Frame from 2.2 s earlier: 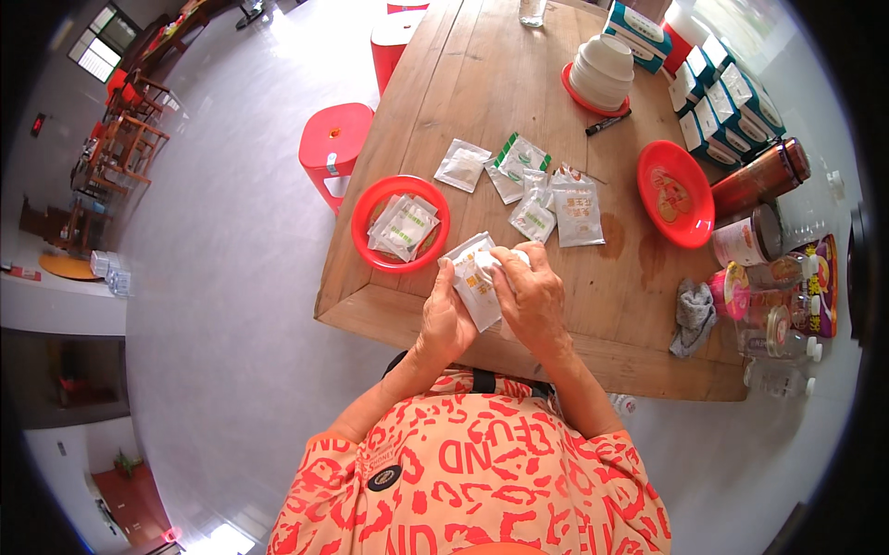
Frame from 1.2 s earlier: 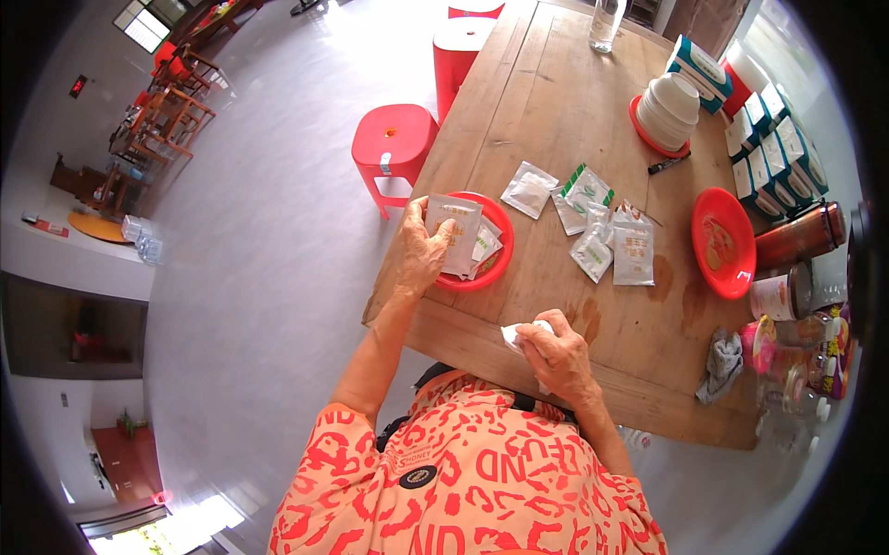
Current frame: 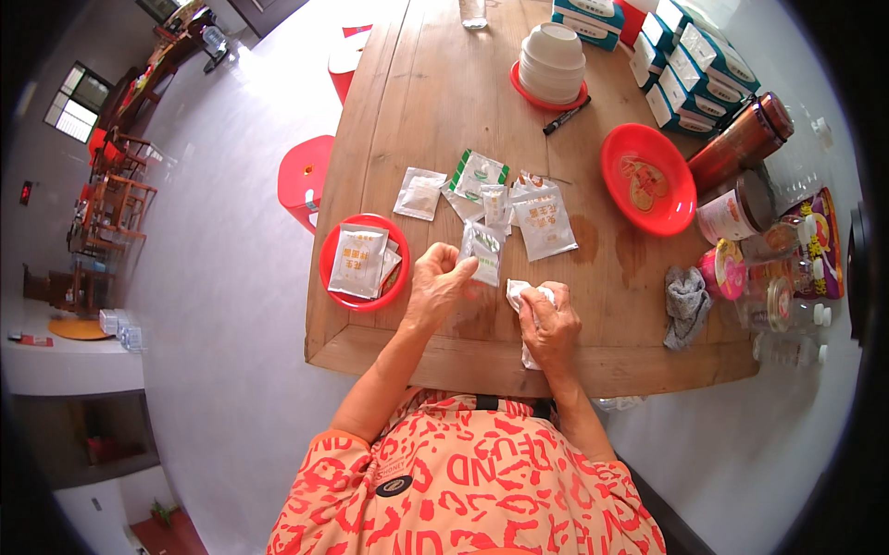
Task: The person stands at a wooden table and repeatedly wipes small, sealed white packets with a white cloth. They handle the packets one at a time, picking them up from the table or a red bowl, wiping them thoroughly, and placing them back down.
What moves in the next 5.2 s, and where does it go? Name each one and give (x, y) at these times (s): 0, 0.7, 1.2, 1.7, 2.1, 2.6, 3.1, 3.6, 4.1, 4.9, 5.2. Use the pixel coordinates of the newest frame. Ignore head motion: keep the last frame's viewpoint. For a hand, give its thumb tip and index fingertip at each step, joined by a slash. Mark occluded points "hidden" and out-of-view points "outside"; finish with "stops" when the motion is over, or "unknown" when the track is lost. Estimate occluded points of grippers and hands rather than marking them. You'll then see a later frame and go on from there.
crumpled white cloth: (524, 294) (492, 298) (461, 307) (462, 314) (479, 286) (496, 315) (482, 316) (498, 301) (472, 323) (475, 346) (449, 332)
small white packet with green print: (481, 254) (461, 321) (456, 319) (458, 316) (462, 325) (464, 325) (458, 319) (452, 326) (454, 331) (450, 333) (446, 325)
left hand: (473, 258)/(464, 260) (451, 318)/(457, 319) (446, 318)/(461, 323) (447, 318)/(462, 319) (450, 317)/(464, 317) (450, 316)/(461, 316) (438, 316)/(452, 314) (435, 323)/(427, 318) (437, 320)/(433, 325) (441, 320)/(449, 310) (438, 314)/(447, 309)
right hand: (524, 303)/(526, 292) (481, 310)/(478, 300) (457, 318)/(455, 310) (460, 329)/(450, 317) (480, 297)/(472, 285) (502, 340)/(484, 321) (495, 362)/(479, 322) (494, 303)/(498, 288) (475, 342)/(453, 327) (491, 357)/(468, 348) (455, 360)/(444, 346)

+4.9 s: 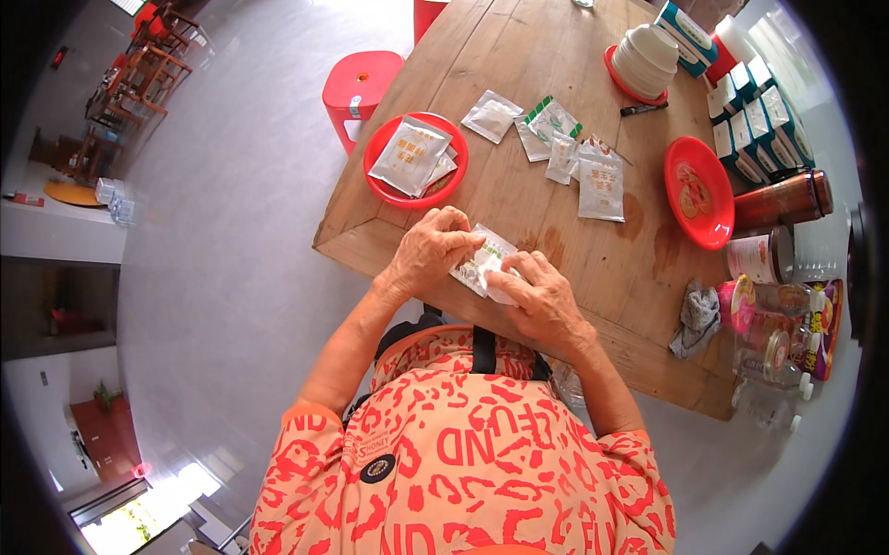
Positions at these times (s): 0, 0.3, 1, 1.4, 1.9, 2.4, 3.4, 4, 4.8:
crumpled white cloth: (499, 282) (475, 260) (496, 254) (494, 250) (490, 254) (491, 271) (479, 258) (499, 281) (526, 269)
small white packet with green print: (481, 258) (478, 250) (485, 265) (486, 267) (487, 265) (492, 259) (493, 258) (494, 259) (507, 260)
left hand: (470, 246)/(483, 238) (468, 240)/(478, 238) (476, 274)/(478, 251) (479, 274)/(479, 248) (478, 291)/(480, 246) (481, 297)/(482, 245) (479, 295)/(479, 233) (483, 299)/(480, 241) (490, 328)/(497, 280)
right hand: (510, 298)/(492, 280) (472, 291)/(465, 274) (502, 277)/(497, 248) (508, 273)/(502, 243) (496, 280)/(489, 255) (498, 285)/(487, 269) (484, 280)/(475, 258) (511, 289)/(499, 267) (530, 289)/(520, 272)

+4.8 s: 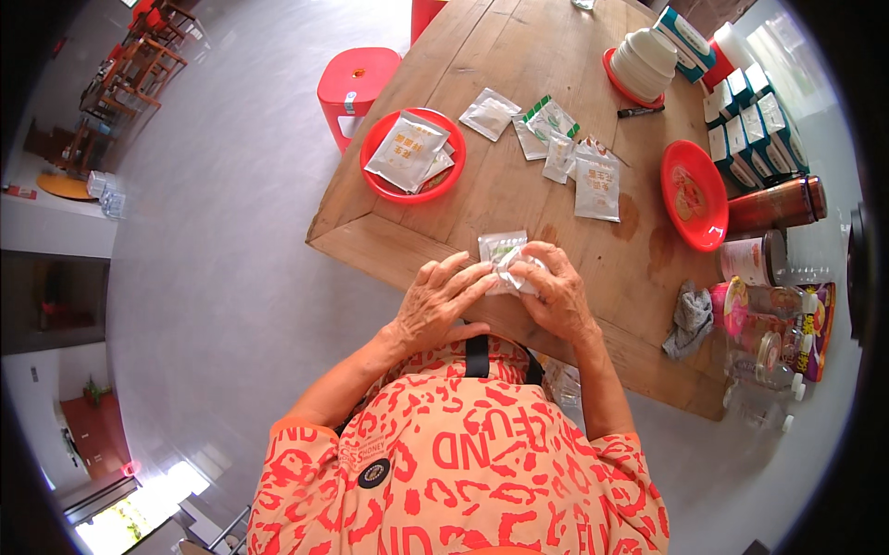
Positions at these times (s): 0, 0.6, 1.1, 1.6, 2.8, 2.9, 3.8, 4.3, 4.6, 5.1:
crumpled white cloth: (522, 268) (536, 251) (539, 246) (488, 248) (478, 273) (478, 280) (499, 237) (515, 250) (489, 247) (460, 236)
small white packet with green print: (503, 258) (490, 294) (483, 255) (475, 258) (479, 251) (479, 252) (477, 260) (479, 261) (471, 261) (462, 260)
left hand: (485, 327)/(493, 278) (470, 323)/(485, 313) (463, 244)/(459, 245) (458, 247)/(457, 260) (453, 239)/(456, 260) (453, 239)/(456, 260) (454, 238)/(454, 256) (453, 240)/(453, 254) (449, 238)/(450, 257) (444, 236)/(449, 259)
right hand: (525, 288)/(516, 270) (535, 266)/(535, 244) (540, 262)/(543, 237) (490, 259)/(486, 239) (499, 292)/(477, 278) (503, 296)/(481, 283) (505, 259)/(487, 239) (531, 270)/(508, 250) (501, 269)/(480, 246) (471, 261)/(457, 236)

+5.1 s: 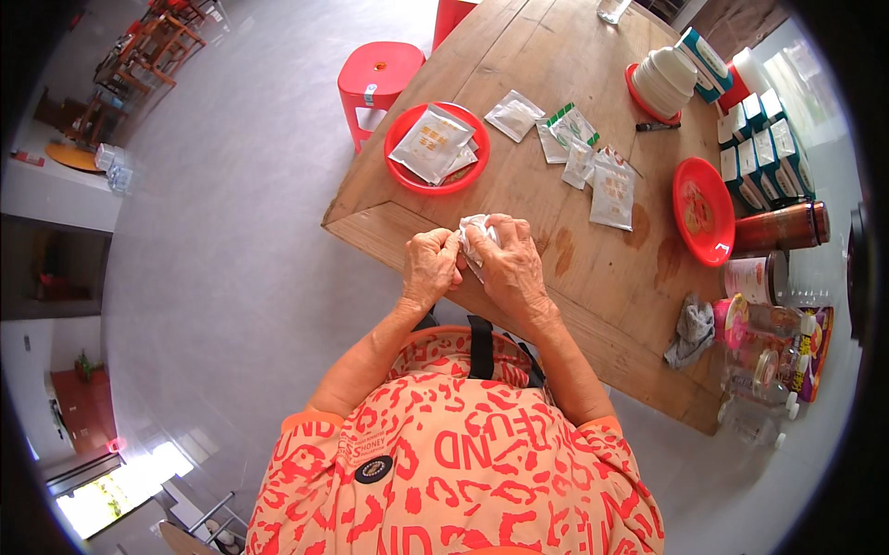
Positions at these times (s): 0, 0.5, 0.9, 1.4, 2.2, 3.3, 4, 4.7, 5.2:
crumpled white cloth: (476, 232) (491, 282) (542, 253) (504, 217) (555, 213) (525, 225) (549, 211) (523, 244) (511, 242)
small white packet with green print: (476, 255) (487, 251) (488, 251) (486, 257) (497, 255) (493, 258) (502, 255) (493, 255) (488, 254)
left hand: (460, 230)/(463, 253) (462, 232)/(454, 241) (496, 289)/(499, 262) (484, 287)/(498, 269) (473, 290)/(493, 268) (475, 309)/(494, 291) stops
right hand: (485, 257)/(473, 232) (501, 303)/(487, 288) (553, 279)/(534, 251) (518, 230)/(496, 217) (550, 234)/(550, 211) (521, 242)/(520, 224) (544, 224)/(549, 203) (519, 265)/(516, 244) (503, 260)/(500, 244)

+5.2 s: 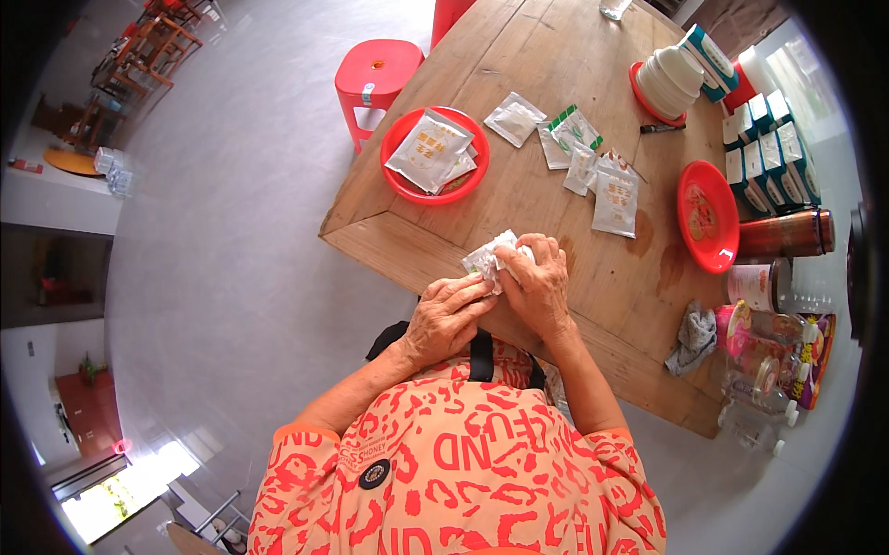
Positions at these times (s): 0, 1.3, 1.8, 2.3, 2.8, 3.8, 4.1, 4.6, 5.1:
crumpled white cloth: (511, 250) (538, 251) (513, 252) (515, 242) (513, 266) (548, 232) (541, 271) (510, 275) (504, 260)
small white packet with green print: (488, 262) (496, 260) (488, 256) (487, 259) (488, 240) (505, 243) (496, 235) (510, 241) (510, 246)
left hand: (473, 317)/(494, 299) (499, 256)/(485, 235) (479, 241)/(490, 238) (477, 245)/(491, 235) (486, 239)/(487, 226) (504, 230)/(510, 221) (494, 225)/(498, 215) (494, 238)/(506, 228) (480, 232)/(507, 236)
right hand: (503, 268)/(500, 253) (529, 263)/(533, 246) (499, 268)/(502, 244) (506, 261)/(504, 234) (510, 288)/(513, 260) (531, 239)/(543, 221) (527, 278)/(533, 257) (507, 293)/(508, 265) (504, 277)/(498, 252)

